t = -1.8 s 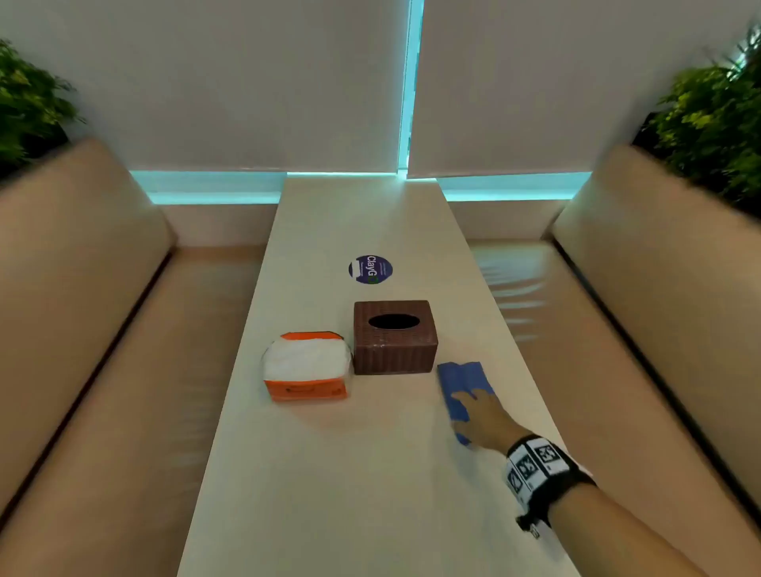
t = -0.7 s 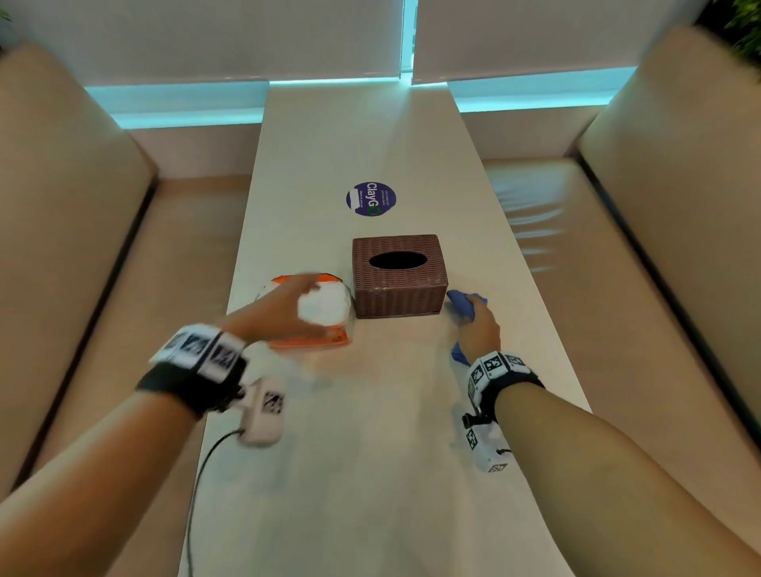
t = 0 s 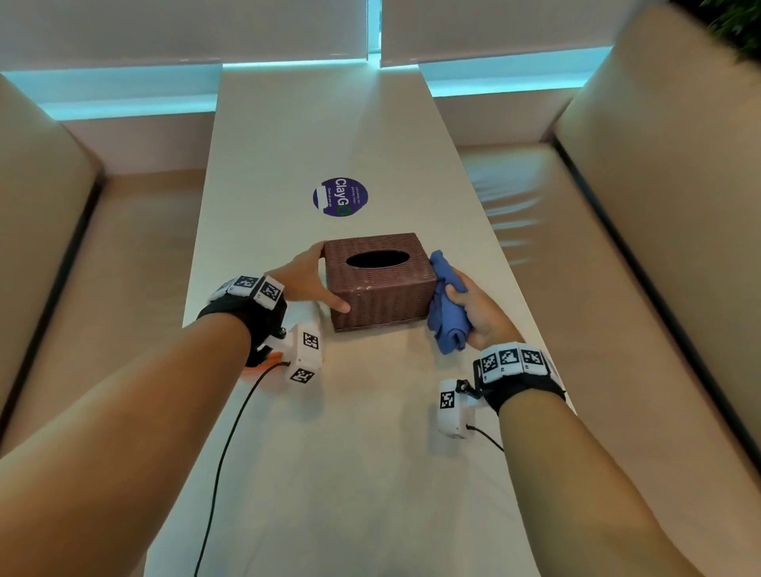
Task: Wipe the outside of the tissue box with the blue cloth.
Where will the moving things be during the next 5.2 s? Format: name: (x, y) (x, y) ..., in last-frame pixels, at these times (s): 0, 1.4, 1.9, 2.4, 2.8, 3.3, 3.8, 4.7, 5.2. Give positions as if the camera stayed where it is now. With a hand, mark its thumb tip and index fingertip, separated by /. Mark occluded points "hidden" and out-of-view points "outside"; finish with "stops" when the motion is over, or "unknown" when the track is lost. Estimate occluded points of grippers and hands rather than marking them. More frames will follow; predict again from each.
blue cloth: (447, 306) (375, 327) (375, 323) (399, 310) (387, 305) (405, 305) (403, 293) (400, 293) (460, 290)
brown woven tissue box: (379, 281) (382, 336) (389, 333) (386, 323) (381, 319) (388, 311) (381, 307) (397, 307) (390, 306)
left hand: (350, 311)/(340, 251) (366, 329)/(356, 304) (376, 323)/(358, 299) (374, 312)/(345, 291) (370, 296)/(366, 305) (376, 290)/(349, 294) (379, 281)/(375, 291) (387, 284)/(384, 292) (355, 282)/(374, 291)
right hand: (444, 288)/(432, 270) (361, 304)/(358, 287) (362, 297)/(365, 294) (394, 295)/(406, 264) (377, 302)/(404, 265) (402, 300)/(431, 268) (405, 284)/(418, 249) (389, 290)/(403, 250) (459, 261)/(440, 272)

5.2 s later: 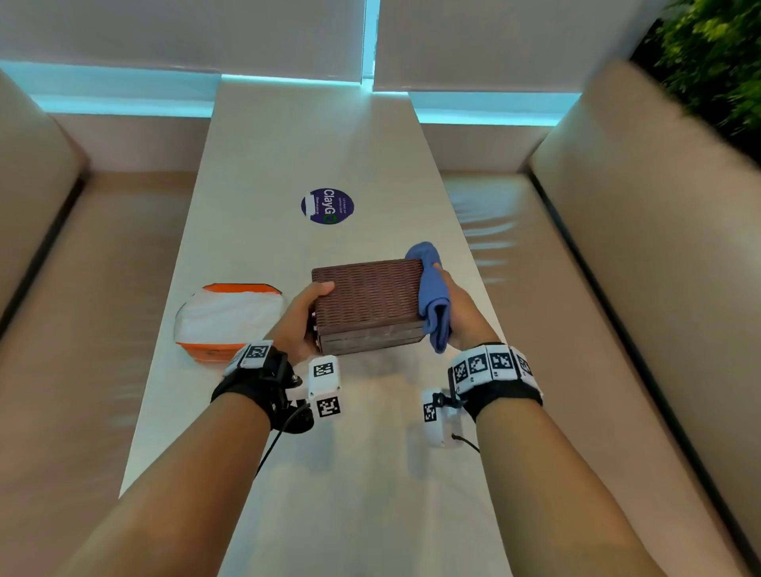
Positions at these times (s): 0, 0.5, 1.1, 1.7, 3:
blue cloth: (434, 295) (427, 293) (423, 303) (404, 285) (377, 298)
brown woven tissue box: (369, 306) (383, 308) (376, 307) (377, 304) (384, 318)
left hand: (337, 280)/(354, 291) (367, 289)/(373, 297) (360, 292)/(338, 292) (362, 290)/(371, 295) (336, 299)/(364, 309)
right hand: (434, 268)/(417, 278) (432, 270)/(440, 252) (421, 283)/(435, 263) (403, 275)/(418, 246) (378, 266)/(382, 249)

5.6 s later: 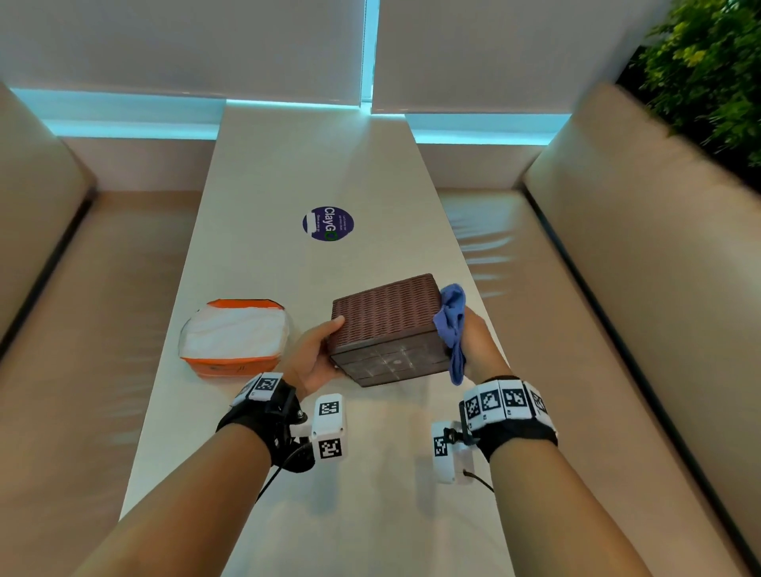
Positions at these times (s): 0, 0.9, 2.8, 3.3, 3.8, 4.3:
blue cloth: (452, 327) (399, 306) (455, 322) (437, 305) (366, 315) (365, 318)
brown woven tissue box: (389, 330) (378, 330) (391, 337) (386, 342) stops
dark brown tissue box base panel: (395, 359) (376, 367) hidden hidden hidden hidden
left hand: (343, 323)/(361, 324) (371, 307)/(371, 319) (373, 339)/(368, 302) (377, 374)/(335, 289) (374, 371)/(360, 302) (374, 371)/(372, 309)
right hand: (420, 322)/(408, 390) (402, 295)/(419, 269) (450, 321)/(441, 321) (424, 278)/(427, 270) (360, 319)/(354, 294) (360, 324)/(351, 300)

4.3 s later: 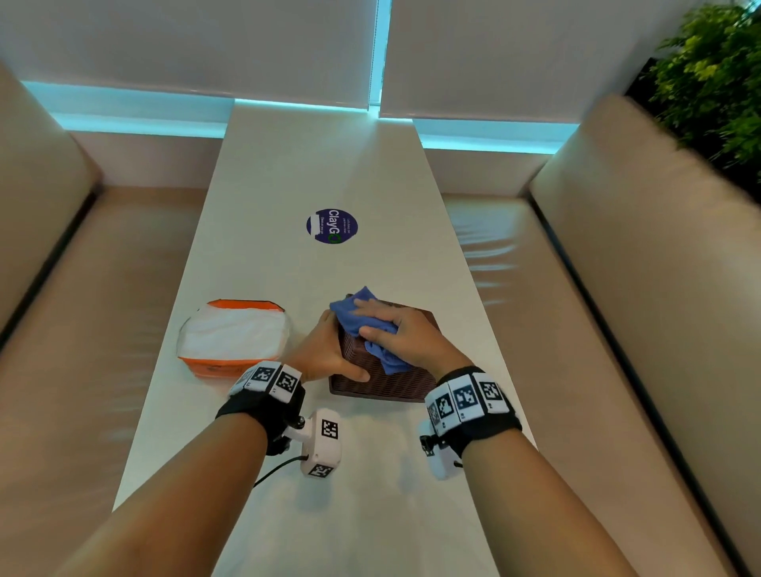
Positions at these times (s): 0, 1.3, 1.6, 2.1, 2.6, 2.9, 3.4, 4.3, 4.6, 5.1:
blue cloth: (366, 324) (418, 328) (371, 332) (418, 332) (420, 330) (419, 333) (399, 312) (435, 364) (444, 365) (464, 364)
brown woven tissue box: (383, 353) (382, 349) (389, 352) (383, 347) (383, 346) (378, 348) (384, 351) (376, 340) (390, 326) (399, 348)
dark brown tissue box base panel: hidden hidden hidden hidden hidden hidden hidden (372, 370) (388, 342) (407, 354)
left hand: (373, 379)/(373, 315) (370, 379)/(357, 308) (372, 356)/(357, 312) (369, 372)/(360, 311) (368, 373)/(359, 314) (359, 365)/(359, 315) (362, 371)/(364, 319) (348, 312)/(359, 325) (362, 281)/(355, 271) (348, 425)/(370, 280)
right hand: (361, 331)/(352, 305) (411, 336)/(428, 322) (357, 317)/(358, 302) (408, 322)/(411, 304) (403, 322)/(412, 299) (402, 346)/(403, 304) (392, 297)/(384, 292) (422, 320)/(412, 324) (435, 295)/(408, 309) (431, 307)/(416, 330)

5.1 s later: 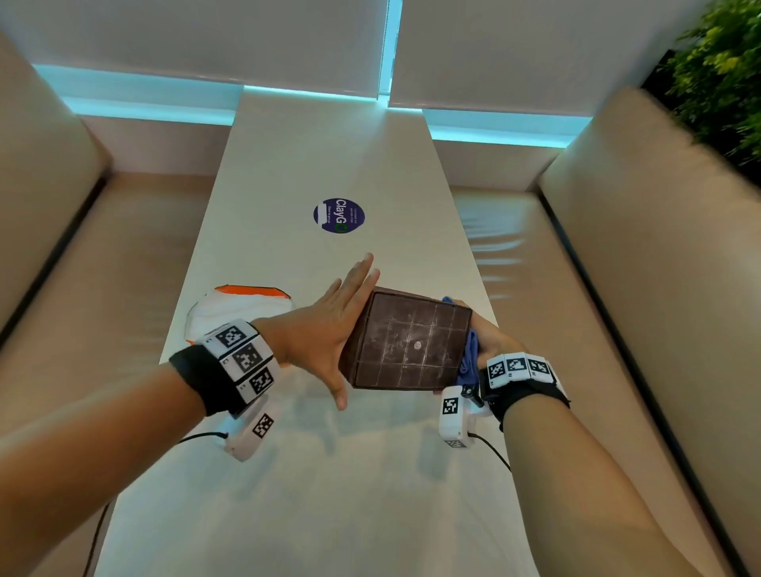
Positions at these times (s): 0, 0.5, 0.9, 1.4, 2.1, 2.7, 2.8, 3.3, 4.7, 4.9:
blue cloth: (468, 355) (453, 353) (429, 303) (369, 315) (361, 323) (394, 310) (413, 308) (375, 299) (402, 289) (409, 306)
brown woven tissue box: (404, 337) (391, 336) (381, 337) (375, 334) (376, 333) (370, 333) (372, 332) (369, 328) stops
dark brown tissue box base panel: (411, 343) (391, 327) (381, 328) (375, 325) (377, 324) (367, 324) (372, 324) (366, 320) stops
left hand: (352, 410)/(377, 268) (367, 377)/(354, 288) (351, 377)/(351, 303) (357, 371)/(342, 294) (353, 369)/(334, 292) (354, 369)/(343, 295) (352, 371)/(343, 297) (352, 367)/(343, 295) stops
right hand: (437, 297)/(421, 320) (440, 318)/(426, 320) (427, 309)/(431, 275) (350, 326)/(347, 300) (351, 341)/(330, 323) (384, 315)/(390, 292) (404, 308)/(416, 290) (360, 301)/(368, 276) (401, 286)/(419, 272) (388, 301)/(408, 280)

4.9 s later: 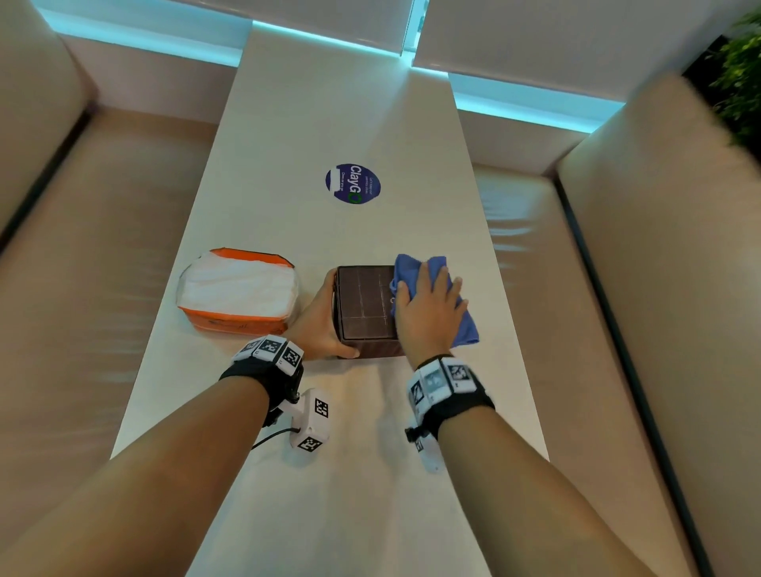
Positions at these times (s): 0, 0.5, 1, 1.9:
blue cloth: (428, 293) (437, 306) (411, 271) (459, 318)
brown woven tissue box: (384, 312) (385, 310) (384, 310) (383, 291)
dark brown tissue box base panel: (384, 302) (387, 301) (384, 302) (384, 282)
left hand: (367, 351)/(358, 274) (368, 351)/(357, 271) (367, 349)/(354, 272) (357, 328)/(346, 252)
right hand: (406, 285)/(429, 265) (418, 298)/(441, 277) (395, 267)/(411, 247) (445, 307)/(467, 291)

